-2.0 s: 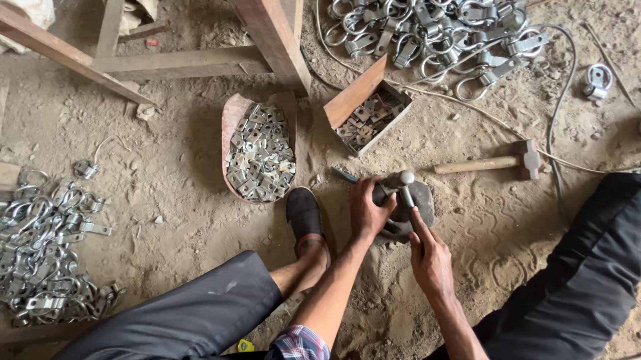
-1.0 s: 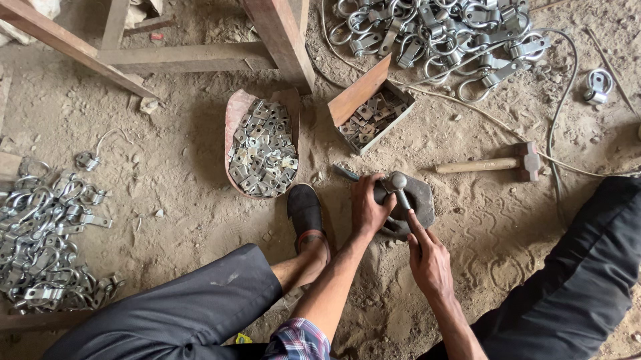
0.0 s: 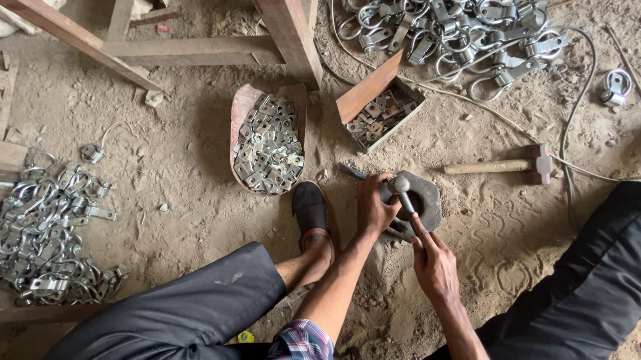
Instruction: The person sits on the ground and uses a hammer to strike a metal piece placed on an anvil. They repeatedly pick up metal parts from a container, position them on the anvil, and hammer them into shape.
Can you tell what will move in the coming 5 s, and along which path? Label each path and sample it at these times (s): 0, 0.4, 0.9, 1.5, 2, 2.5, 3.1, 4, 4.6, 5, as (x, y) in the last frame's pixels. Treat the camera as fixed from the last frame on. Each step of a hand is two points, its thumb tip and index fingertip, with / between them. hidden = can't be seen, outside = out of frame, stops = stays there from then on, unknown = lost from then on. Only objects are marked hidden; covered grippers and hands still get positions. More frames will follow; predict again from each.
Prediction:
ball-peen hammer: (407, 203) (407, 204) (408, 202) (416, 202) (410, 202) (410, 202) (413, 202) (413, 202) (420, 199) (417, 196)
right hand: (416, 240)/(417, 217) (416, 241)/(417, 218) (414, 240)/(416, 216) (420, 240)/(424, 215) (417, 239)/(418, 216) (416, 239)/(418, 215) (417, 237)/(420, 213) (416, 239)/(419, 214) (421, 232)/(427, 209) (420, 231)/(423, 207)

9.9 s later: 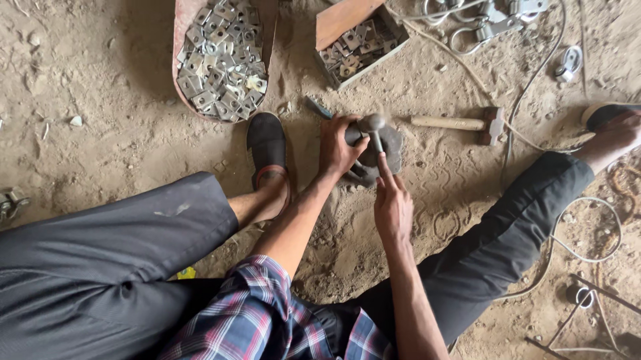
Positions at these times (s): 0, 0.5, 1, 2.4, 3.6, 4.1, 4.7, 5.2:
ball-peen hammer: (378, 143) (377, 141) (379, 142) (394, 147) (397, 147) (397, 148) (377, 140) (384, 141)
left hand: (367, 139)/(357, 119) (368, 138)/(357, 120) (367, 140)/(357, 119) (359, 126)/(352, 120) (363, 139)/(351, 118) (364, 137)/(353, 118) (364, 138)/(353, 120) (366, 143)/(351, 108)
right hand: (381, 182)/(386, 156) (380, 181)/(384, 157) (382, 181)/(386, 155) (396, 182)/(402, 157) (397, 183)/(403, 158) (395, 184)/(401, 162) (378, 178)/(384, 152) (385, 179)/(390, 155)

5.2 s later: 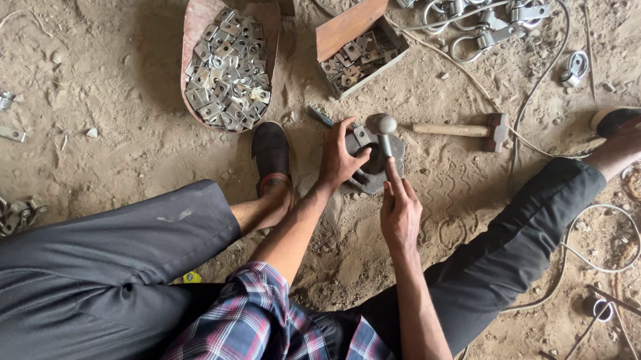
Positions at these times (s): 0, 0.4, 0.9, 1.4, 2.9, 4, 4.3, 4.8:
ball-peen hammer: (387, 147) (372, 152) (375, 153) (377, 152) (374, 148) (386, 148) stops
right hand: (388, 184)/(393, 160) (377, 188)/(379, 161) (381, 190)/(382, 167) (381, 188)/(384, 164) (377, 180)/(381, 159) (385, 184)/(393, 160) stops

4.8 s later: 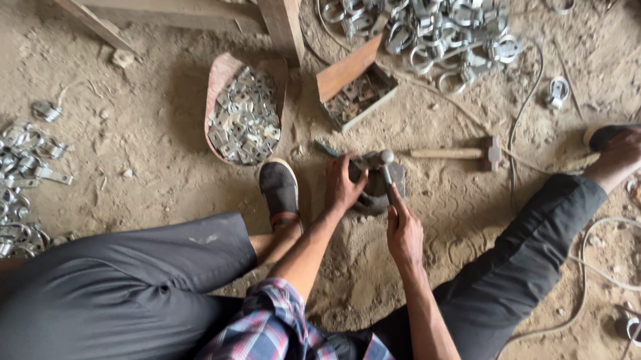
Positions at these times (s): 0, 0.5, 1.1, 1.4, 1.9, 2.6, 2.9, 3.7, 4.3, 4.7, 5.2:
left hand: (366, 170)/(355, 152) (347, 166)/(352, 151) (355, 170)/(359, 154) (363, 172)/(355, 155) (364, 169)/(360, 151) (368, 169)/(360, 150) (367, 169)/(361, 150) (364, 173)/(362, 153) stops

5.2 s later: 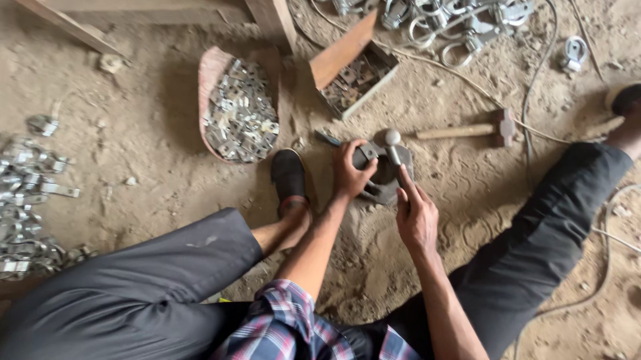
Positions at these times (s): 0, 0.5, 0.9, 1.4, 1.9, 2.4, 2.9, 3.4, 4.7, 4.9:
left hand: (374, 162)/(365, 144) (372, 161)/(362, 143) (372, 162)/(362, 144) (373, 163)/(362, 144) (365, 122)/(342, 103) (211, 123)/(210, 120) (234, 130)/(213, 121) (250, 158)/(217, 151) (252, 75)/(247, 63) (255, 83)/(249, 66)

